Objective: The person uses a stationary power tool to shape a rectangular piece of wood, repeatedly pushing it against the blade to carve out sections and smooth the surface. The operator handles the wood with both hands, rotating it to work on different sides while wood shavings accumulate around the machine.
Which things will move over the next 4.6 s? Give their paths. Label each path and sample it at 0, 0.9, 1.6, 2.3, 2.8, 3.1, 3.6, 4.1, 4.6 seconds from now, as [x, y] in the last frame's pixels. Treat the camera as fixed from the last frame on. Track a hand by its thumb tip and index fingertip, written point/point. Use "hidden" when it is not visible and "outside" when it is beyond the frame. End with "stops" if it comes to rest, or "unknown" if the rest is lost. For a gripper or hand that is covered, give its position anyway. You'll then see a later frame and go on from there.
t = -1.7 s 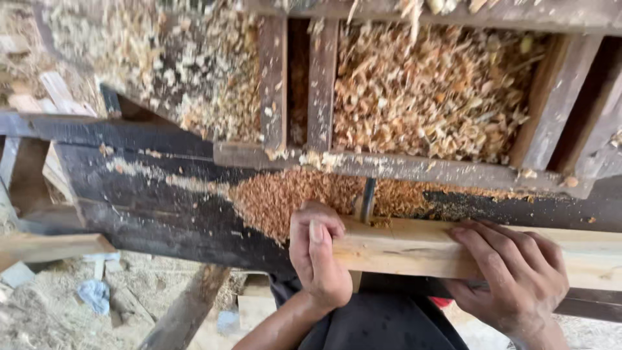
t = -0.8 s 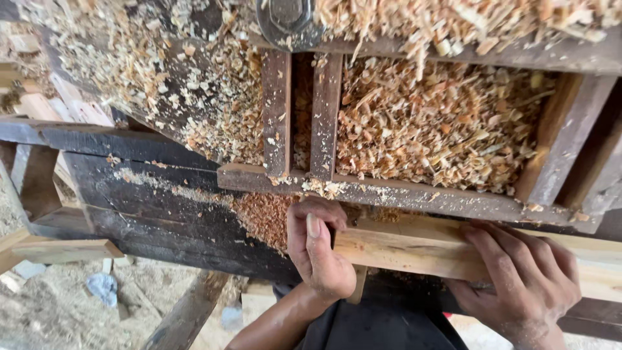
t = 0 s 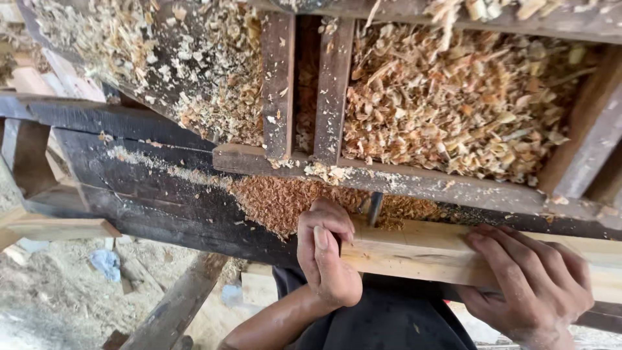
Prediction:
pale rectangular wooden beam with mortise slots: [515, 260] [517, 250] [521, 259] [521, 256] [529, 246] [529, 252] [525, 244] [529, 244] [491, 215]
left hand: [320, 232]/[343, 230] [318, 210]/[335, 205] [329, 231]/[347, 229] [331, 232]/[344, 231] [329, 222]/[348, 220] [331, 230]/[350, 226] [332, 220]/[350, 218] [325, 207]/[342, 197] [339, 184]/[352, 184]
right hand: [465, 266]/[481, 235] [468, 252]/[488, 221] [468, 262]/[490, 231] [472, 260]/[481, 220] [480, 257]/[498, 217] [472, 262]/[492, 224] [478, 252]/[497, 216] [480, 243]/[501, 207] [468, 190]/[476, 162]

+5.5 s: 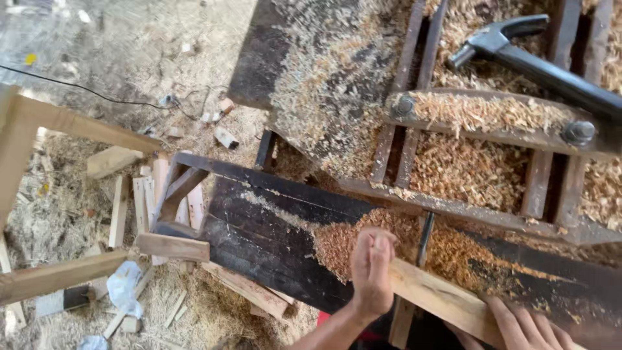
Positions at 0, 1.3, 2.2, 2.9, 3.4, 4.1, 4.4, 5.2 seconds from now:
pale rectangular wooden beam with mortise slots: [515, 332] [523, 337] [513, 296] [525, 294] [475, 329] [458, 323] [424, 322] [396, 312]
left hand: [379, 233]/[389, 238] [384, 246]/[394, 232] [379, 234]/[386, 225] [395, 238]/[393, 224] unknown
right hand: [469, 324]/[498, 286] [469, 338]/[498, 314] [466, 313]/[487, 271] [470, 304]/[492, 257] [398, 338]/[413, 287] [539, 348]/[555, 308] outside outside

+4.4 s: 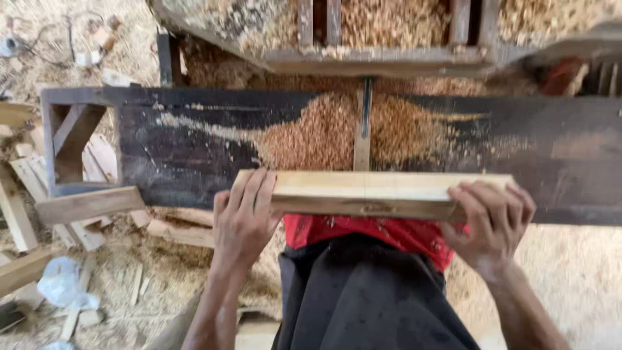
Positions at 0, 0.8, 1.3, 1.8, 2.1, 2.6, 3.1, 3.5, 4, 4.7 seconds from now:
pale rectangular wooden beam with mortise slots: [375, 192] [350, 193] [352, 191] [348, 187] [348, 182] [349, 168] [354, 187] [356, 191] [357, 182] [365, 181]
left hand: [281, 208]/[271, 173] [322, 209]/[316, 162] [307, 209]/[297, 154] [306, 203]/[295, 154] [307, 189]/[294, 150] [305, 193]/[296, 142] [309, 206]/[302, 158] [305, 206]/[302, 156] [306, 195]/[301, 149] [310, 194]/[311, 155]
right hand: [449, 209]/[456, 195] [499, 194]/[468, 196] [530, 195]/[475, 200] [518, 186]/[474, 195] [519, 180]/[479, 184] [505, 149]/[483, 174] [507, 166]/[477, 187] [520, 179]/[485, 199] [518, 168]/[488, 188] [415, 193]/[442, 166]

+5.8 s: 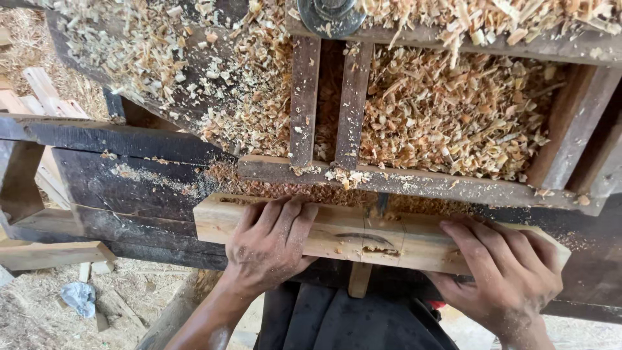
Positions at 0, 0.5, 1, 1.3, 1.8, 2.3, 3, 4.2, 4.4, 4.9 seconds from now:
pale rectangular wooden beam with mortise slots: [379, 239] [382, 256] [386, 252] [387, 249] [392, 228] [384, 239] [378, 234] [360, 222] [354, 244] [350, 221]
left hand: [314, 238]/[308, 198] [311, 255]/[316, 217] [317, 257]/[319, 214] [319, 250]/[320, 209] [321, 234]/[320, 195] [321, 245]/[317, 205] [317, 237]/[319, 195] [303, 233]/[298, 191] [294, 237]/[297, 198] [303, 225]/[302, 175]
right hand: [431, 253]/[454, 223] [439, 271]/[454, 241] [428, 275]/[458, 242] [438, 266]/[460, 240] [449, 248]/[467, 220] [428, 264]/[461, 229] [434, 253]/[459, 232] [412, 255]/[438, 230] [406, 263]/[435, 237] [404, 257]/[437, 230]

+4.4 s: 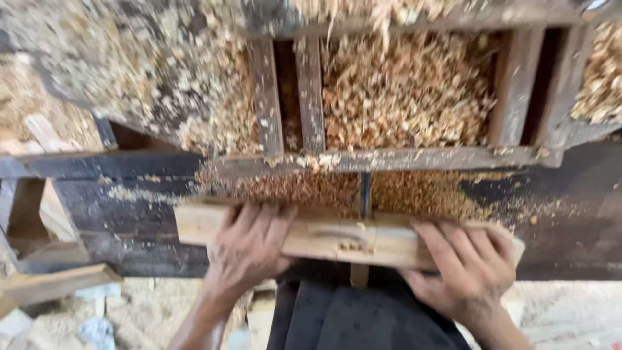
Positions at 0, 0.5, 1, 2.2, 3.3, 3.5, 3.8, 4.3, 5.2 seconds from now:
pale rectangular wooden beam with mortise slots: [348, 236] [342, 215] [357, 220] [355, 211] [288, 240] [261, 247] [235, 247] [220, 238] [220, 231]
left hand: [291, 239]/[288, 200] [298, 226]/[289, 177] [305, 239]/[291, 196] [292, 233]/[287, 191] [377, 291]/[387, 273] [336, 269]/[316, 236] [319, 269]/[295, 220] [312, 258]/[307, 215] [311, 243]/[306, 202]
right hand: [399, 247]/[423, 218] [399, 243]/[426, 211] [411, 232]/[421, 200] [405, 230]/[421, 193] [420, 261]/[439, 219] [398, 276]/[420, 232] [379, 271]/[392, 244] [368, 268]/[387, 241] [370, 255]/[389, 230]

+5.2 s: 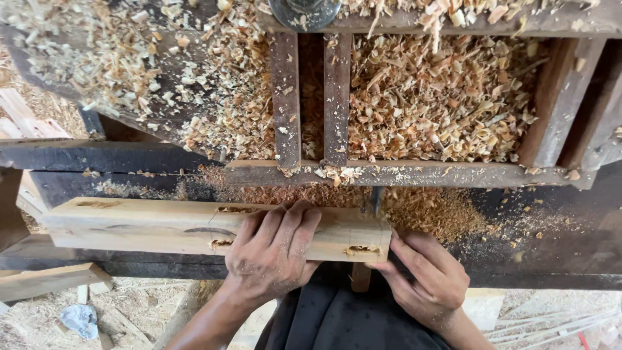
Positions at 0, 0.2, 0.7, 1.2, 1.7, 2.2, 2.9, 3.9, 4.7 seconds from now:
pale rectangular wooden beam with mortise slots: [220, 229] [223, 224] [224, 217] [238, 227] [247, 231] [235, 244] [221, 235] [223, 227] [228, 244]
left hand: [313, 244]/[311, 203] [314, 242]/[311, 196] [313, 231]/[314, 198] [330, 259]/[320, 226] [326, 261]/[326, 238] [325, 271]/[309, 222] [296, 250]/[297, 212] [304, 234]/[292, 198] [302, 256]/[299, 219]
right hand: [372, 258]/[394, 234] [375, 247]/[394, 224] [374, 237]/[385, 218] [377, 259]/[398, 221] outside [395, 287]/[418, 253] [376, 264]/[394, 235] [385, 239]/[398, 217] [388, 263]/[400, 238]

